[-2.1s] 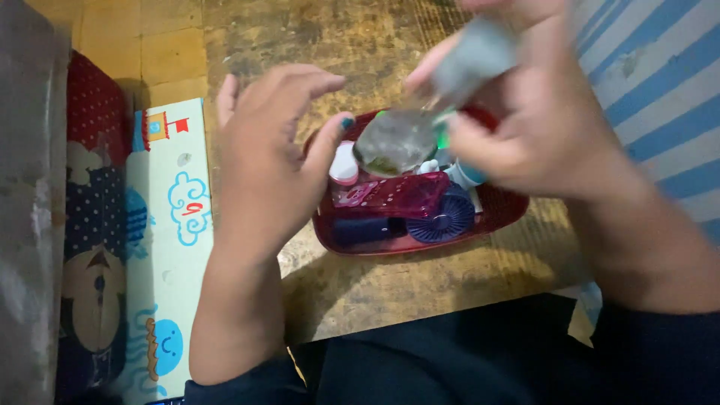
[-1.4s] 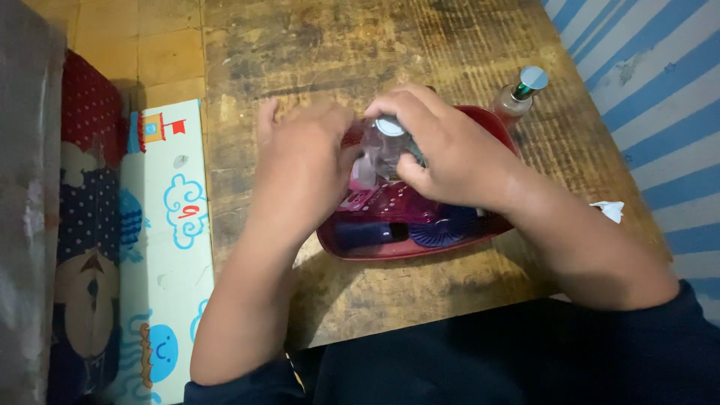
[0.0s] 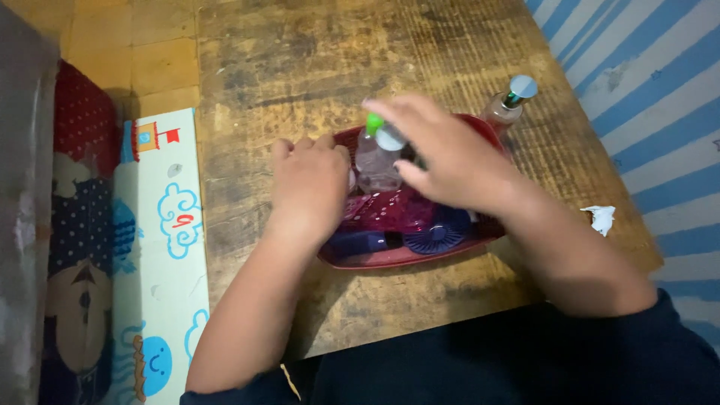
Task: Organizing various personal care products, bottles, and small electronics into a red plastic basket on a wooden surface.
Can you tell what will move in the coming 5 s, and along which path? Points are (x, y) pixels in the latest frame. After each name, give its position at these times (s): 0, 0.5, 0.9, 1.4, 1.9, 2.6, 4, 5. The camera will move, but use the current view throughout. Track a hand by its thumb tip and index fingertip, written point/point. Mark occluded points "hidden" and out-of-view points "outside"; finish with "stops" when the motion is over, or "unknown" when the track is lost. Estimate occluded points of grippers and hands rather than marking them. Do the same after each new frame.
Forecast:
red spray bottle with silver cap: (506, 107) (512, 97) (583, 58) (339, 183) (329, 185) (351, 187) stops
green-topped box: (441, 144) (441, 144) (441, 144) (441, 144) (441, 144) (441, 144) (556, 101) (507, 126)
roll-on deodorant with teal cap: (472, 173) (472, 173) (472, 173) (472, 173) (472, 173) (472, 173) (568, 127) (559, 121)
glass perfume bottle with gold cap: (418, 133) (418, 133) (418, 133) (418, 133) (418, 133) (418, 133) hidden (484, 131)
left hand: (334, 167)/(338, 171) (334, 142)/(338, 151) (309, 169)/(328, 166) (294, 158)/(304, 152) (283, 158)/(302, 156) (425, 217)/(427, 193) (564, 120)/(564, 61) (451, 117)/(443, 100)
right hand: (403, 156)/(370, 101) (495, 103)/(506, 80) (622, 44)/(621, 27) (352, 194)/(335, 166) (332, 201)/(337, 181) (562, 174)/(561, 162) (551, 151)/(557, 106) (503, 158)/(491, 148)

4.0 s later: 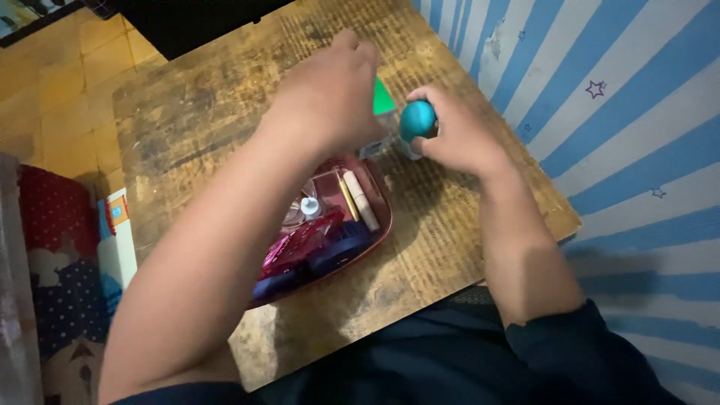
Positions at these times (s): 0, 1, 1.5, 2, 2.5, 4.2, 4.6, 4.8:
tall clear bottle with silver cap: (258, 194) (258, 194) (258, 194) (258, 194) (258, 194) (75, 289) (143, 272) (145, 272)
green-topped box: (380, 110) (381, 134) stops
glass perfume bottle with gold cap: hidden (290, 168) (286, 169) (338, 138) (403, 182) (395, 165) stops
small dropper bottle with white cap: (311, 207) (311, 207) (310, 192) (449, 150) (426, 160) stops
pink phone case: (302, 242) (302, 242) (302, 242) (302, 242) hidden (462, 148) (437, 186) (437, 186)
left hand: (384, 129)/(368, 74) (281, 154)/(276, 138) (258, 166)/(264, 163) (305, 103)/(314, 104) (391, 154)/(397, 154) (100, 290)/(84, 263) (148, 279)/(138, 267) (147, 291)/(138, 249)
right hand: (415, 149)/(407, 105) (346, 176)/(328, 171) (324, 182)/(319, 182) (465, 134)/(447, 129) (439, 147)/(427, 137) (482, 146)/(480, 133) (456, 138)/(450, 108) (328, 217)/(307, 189)

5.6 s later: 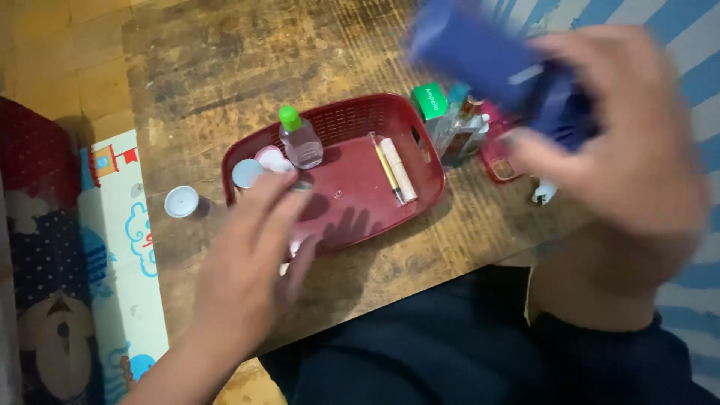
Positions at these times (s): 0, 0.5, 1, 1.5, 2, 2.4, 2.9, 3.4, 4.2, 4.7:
navy handheld fan: (523, 81) (521, 104) (514, 128) (516, 136) stops
cream cosmetic tube: (397, 169) (397, 169) (394, 192) (411, 135) (387, 204) (439, 223) (446, 220) (488, 180) (481, 189) hidden
thin gold makeup pencil: (386, 169) (386, 169) (395, 175) (409, 185) (431, 199) (489, 197) (477, 194) (477, 194) (477, 194) hidden
small clear bottle with green cap: (299, 138) (299, 138) (299, 138) (299, 138) (299, 138) (299, 138) (299, 138) (299, 138) (308, 149) (189, 56)
left hand: (315, 234)/(306, 196) (383, 177)/(390, 178) (393, 172)/(393, 173) (400, 166)/(401, 156) (420, 215)/(413, 196) (416, 226)/(430, 196) (419, 223)/(437, 202) (362, 185)/(374, 166) (292, 135)/(290, 127) (141, 41)/(163, 28)
right hand: (514, 141)/(531, 59) (513, 130)/(527, 111) (500, 134)/(539, 107) (518, 140)/(513, 123) (426, 201)/(427, 182) (492, 207)/(481, 188) (465, 205)/(452, 186) (506, 191)/(500, 172) (487, 172)/(483, 156) (299, 172)/(273, 160)

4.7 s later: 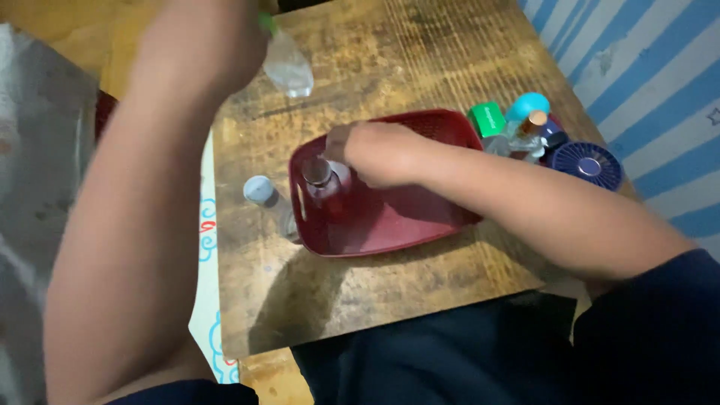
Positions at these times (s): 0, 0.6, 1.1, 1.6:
red spray bottle with silver cap: (325, 186) (325, 186) (328, 183) (323, 76)
small clear bottle with green cap: (285, 61) (296, 112) (291, 103) (291, 103)
pink and white heart-shaped container: (340, 169) (349, 173) (355, 176) (361, 78)
left hand: (250, 46)/(266, 37) (288, 100)/(307, 70) (317, 177)/(334, 179) (307, 52)/(306, 48)
right hand: (359, 170)/(337, 158) (350, 183)/(323, 166) (374, 180)/(351, 167) (371, 101)/(368, 80)

